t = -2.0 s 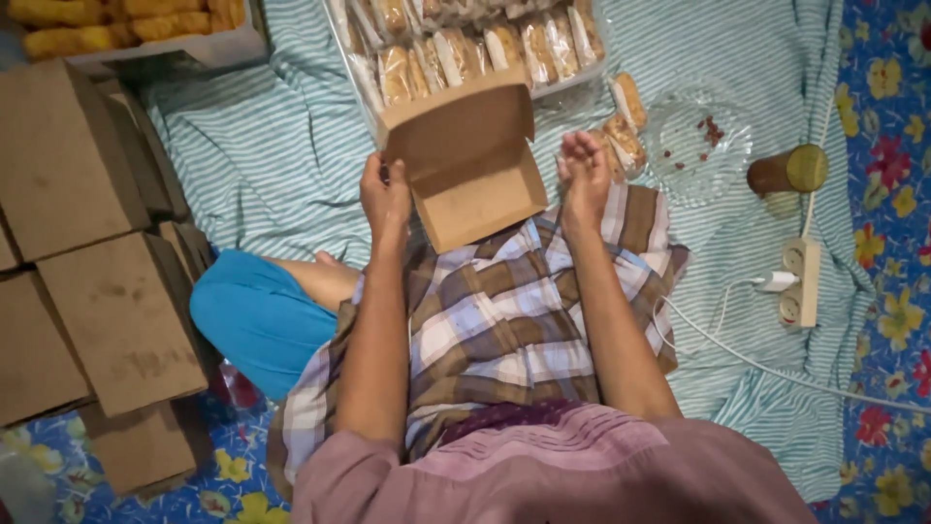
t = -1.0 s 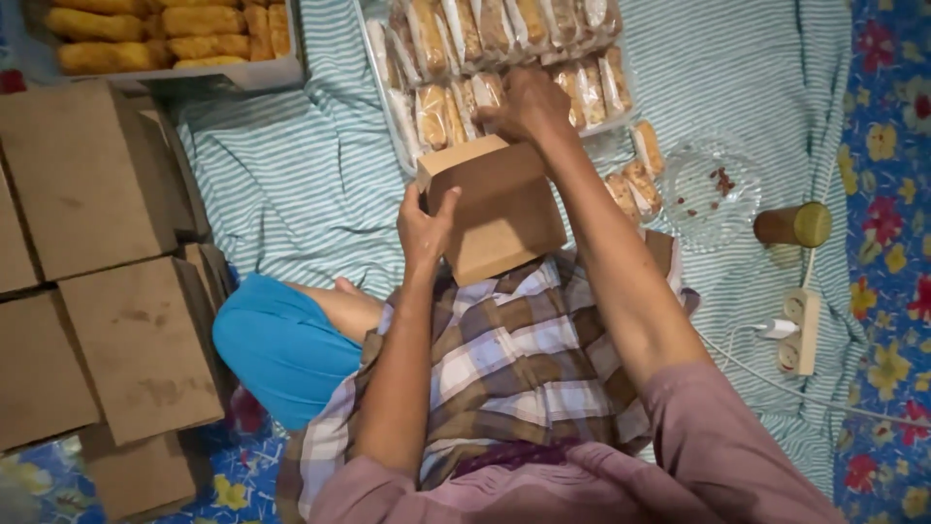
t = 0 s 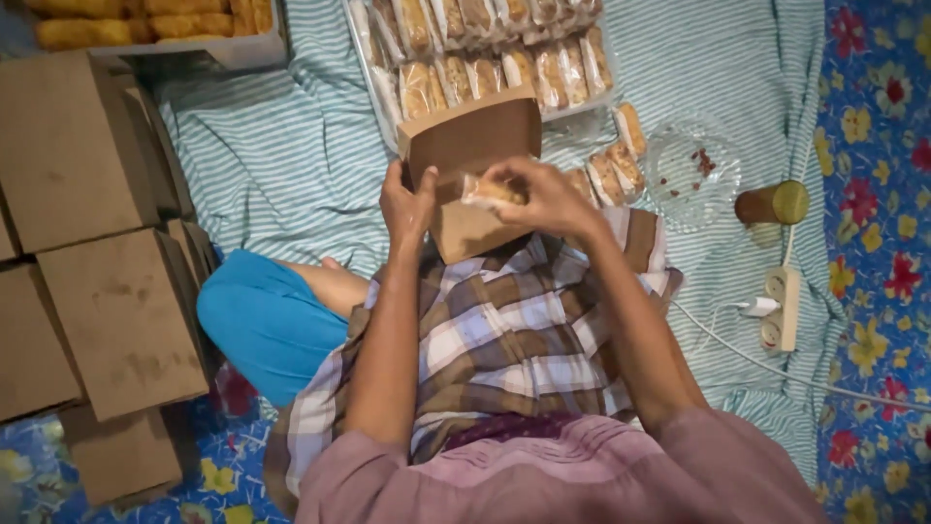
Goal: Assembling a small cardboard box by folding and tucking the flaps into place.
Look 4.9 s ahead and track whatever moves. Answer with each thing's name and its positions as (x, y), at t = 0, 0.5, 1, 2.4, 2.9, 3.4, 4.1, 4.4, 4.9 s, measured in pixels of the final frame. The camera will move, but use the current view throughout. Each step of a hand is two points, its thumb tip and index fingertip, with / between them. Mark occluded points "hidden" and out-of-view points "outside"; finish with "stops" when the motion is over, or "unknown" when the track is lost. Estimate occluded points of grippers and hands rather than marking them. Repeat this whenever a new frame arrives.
small brown cardboard box: (474, 172) (475, 175) (473, 172) (475, 172) (475, 172) (475, 172) (485, 177) (495, 191) (489, 188)
plastic-wrapped pastry: (495, 192) (479, 213) (482, 214) (494, 211) (494, 216) (507, 214) stops
left hand: (431, 169)/(413, 163) (426, 175)/(408, 165) (428, 180)/(408, 167) (464, 229)/(462, 215) (467, 232)/(464, 221) (434, 171)/(424, 175) (416, 166)/(427, 171) (444, 178)/(439, 180) (447, 207)/(424, 193)
right hand: (496, 220)/(488, 181) (487, 225)/(474, 203) (487, 231)/(473, 207) (509, 220)/(514, 192) (510, 220)/(512, 195) (539, 205)/(555, 183) (584, 186)/(574, 173) (582, 177)/(565, 172) (559, 178)/(558, 172)

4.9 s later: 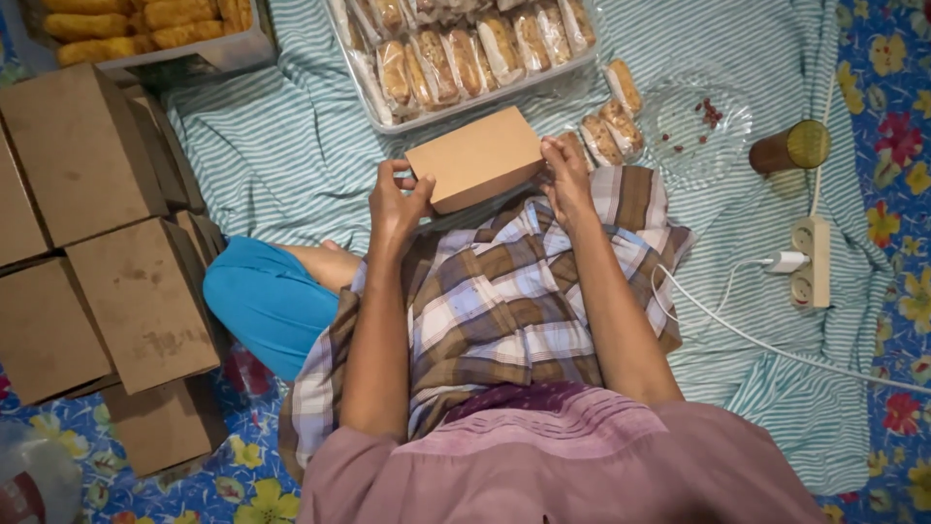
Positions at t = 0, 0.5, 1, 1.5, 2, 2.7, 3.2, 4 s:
left hand: (428, 177)/(407, 167) (445, 192)/(413, 158) (419, 145)/(399, 135) (407, 137)/(397, 122) (418, 153)/(399, 124) (409, 161)/(400, 129) stops
right hand: (543, 141)/(545, 136) (552, 140)/(544, 137) (563, 132)/(545, 130) (569, 122)/(539, 109) (573, 118)/(537, 107) (560, 114)/(526, 107) (582, 116)/(540, 106) (567, 117)/(530, 110)

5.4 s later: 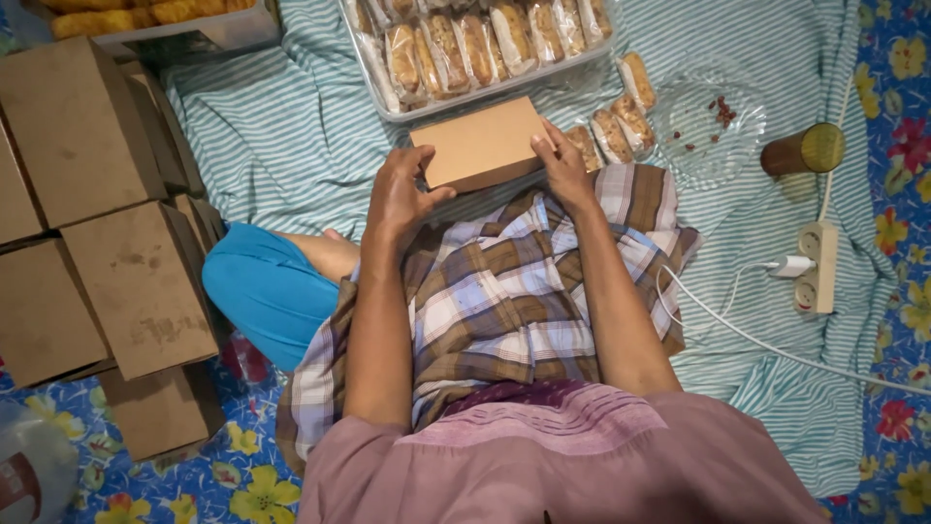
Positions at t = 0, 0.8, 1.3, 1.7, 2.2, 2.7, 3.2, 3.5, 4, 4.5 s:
left hand: (454, 197)/(430, 151) (447, 196)/(435, 158) (446, 195)/(436, 160) (446, 200)/(435, 162) (451, 200)/(435, 163) (443, 200)/(430, 172) (441, 201)/(428, 182) (441, 200)/(427, 182) (447, 193)/(426, 175) (441, 200)/(423, 175)
right hand: (533, 137)/(538, 117) (508, 173)/(539, 110) (510, 178)/(529, 118) (520, 176)/(524, 123) (515, 177)/(524, 121) (513, 178)/(524, 120) (514, 168)/(525, 122) (514, 166)/(523, 124) (512, 172)/(529, 121) (516, 184)/(532, 127)

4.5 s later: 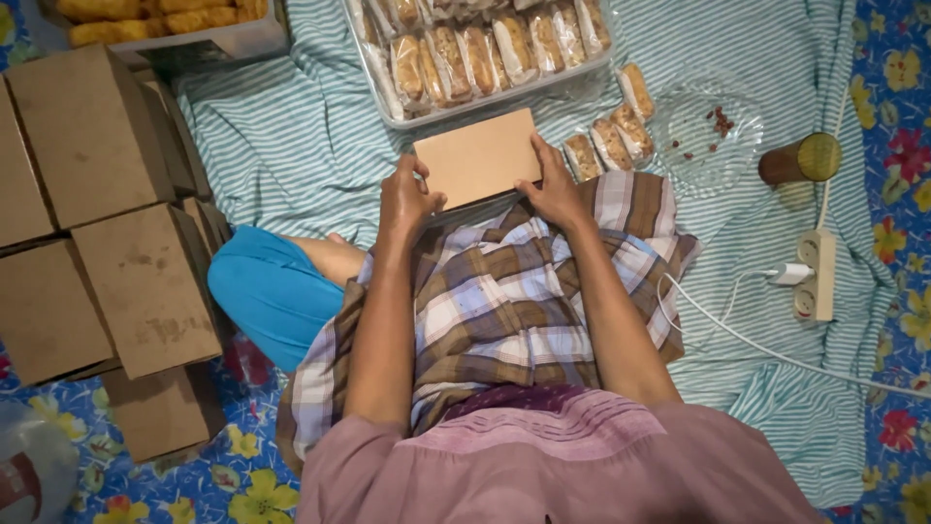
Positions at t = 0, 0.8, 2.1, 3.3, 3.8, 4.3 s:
left hand: (442, 203)/(424, 178) (460, 213)/(452, 164) (449, 206)/(432, 151) (459, 218)/(448, 146) (460, 215)/(449, 148) (462, 216)/(451, 159)
right hand: (516, 188)/(532, 132) (517, 186)/(528, 135) (528, 195)/(540, 128) (538, 180)/(537, 136) stops

